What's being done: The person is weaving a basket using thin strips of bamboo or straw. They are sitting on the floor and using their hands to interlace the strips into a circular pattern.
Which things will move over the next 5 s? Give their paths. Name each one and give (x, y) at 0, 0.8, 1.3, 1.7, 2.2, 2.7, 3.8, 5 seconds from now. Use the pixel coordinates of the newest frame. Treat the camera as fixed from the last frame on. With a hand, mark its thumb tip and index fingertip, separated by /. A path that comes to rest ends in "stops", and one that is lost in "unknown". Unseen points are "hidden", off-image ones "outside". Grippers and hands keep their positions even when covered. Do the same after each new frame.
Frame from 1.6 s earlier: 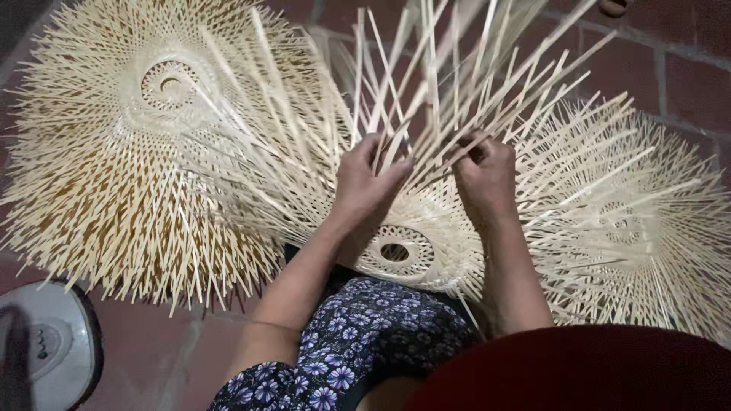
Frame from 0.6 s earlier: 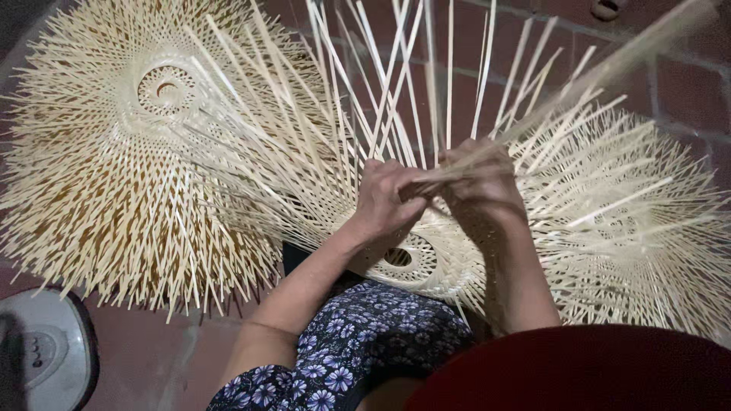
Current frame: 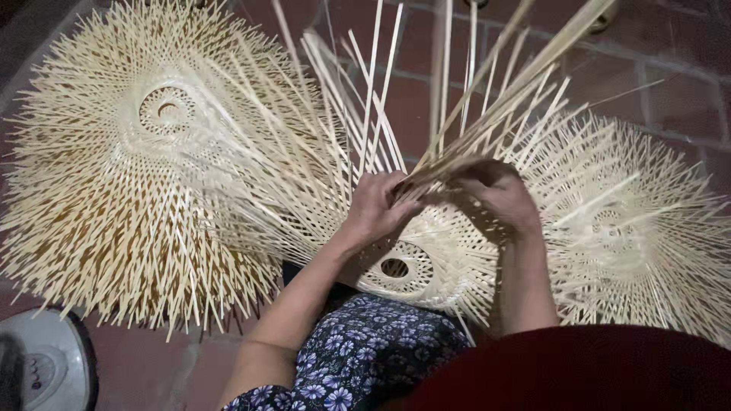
left hand: (423, 204)/(417, 190) (429, 199)/(428, 200) (421, 195)/(414, 184) (423, 201)/(422, 202) (435, 201)/(432, 201) (423, 197)/(421, 185) (440, 205)/(436, 203) (415, 199)/(417, 188)
right hand: (460, 177)/(448, 157) (431, 181)/(431, 172) (461, 189)/(453, 185) (447, 166)/(443, 165) (423, 183)/(431, 171) (448, 162)/(444, 148) (415, 182)/(422, 167) (453, 172)/(437, 162)

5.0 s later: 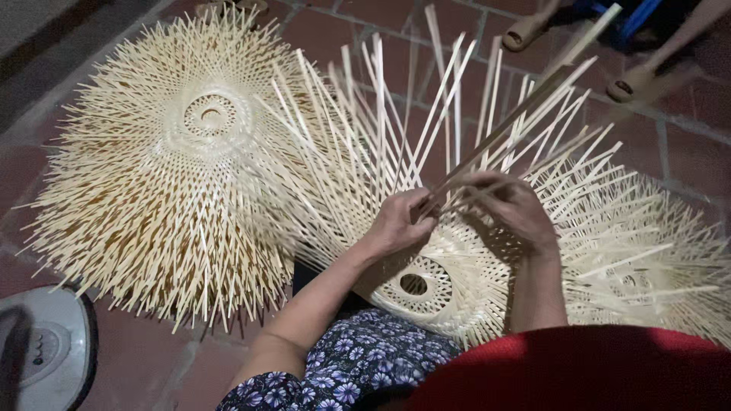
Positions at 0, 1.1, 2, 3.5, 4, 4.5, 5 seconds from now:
partly woven bamboo basket with long loose strips: (436, 253) (441, 258) (441, 257) (442, 259) (439, 254) (444, 251) (465, 131)
left hand: (431, 219)/(434, 208) (440, 230)/(429, 194) (442, 228)/(436, 218) (454, 223)/(452, 223) (438, 218)/(432, 210) (411, 198)/(397, 173) (423, 72)/(423, 63)
right hand: (472, 195)/(458, 184) (491, 197)/(480, 194) (495, 205)/(484, 202) (441, 206)/(450, 199) (482, 198)/(472, 192) (477, 185)/(472, 190) (600, 42)/(600, 21)

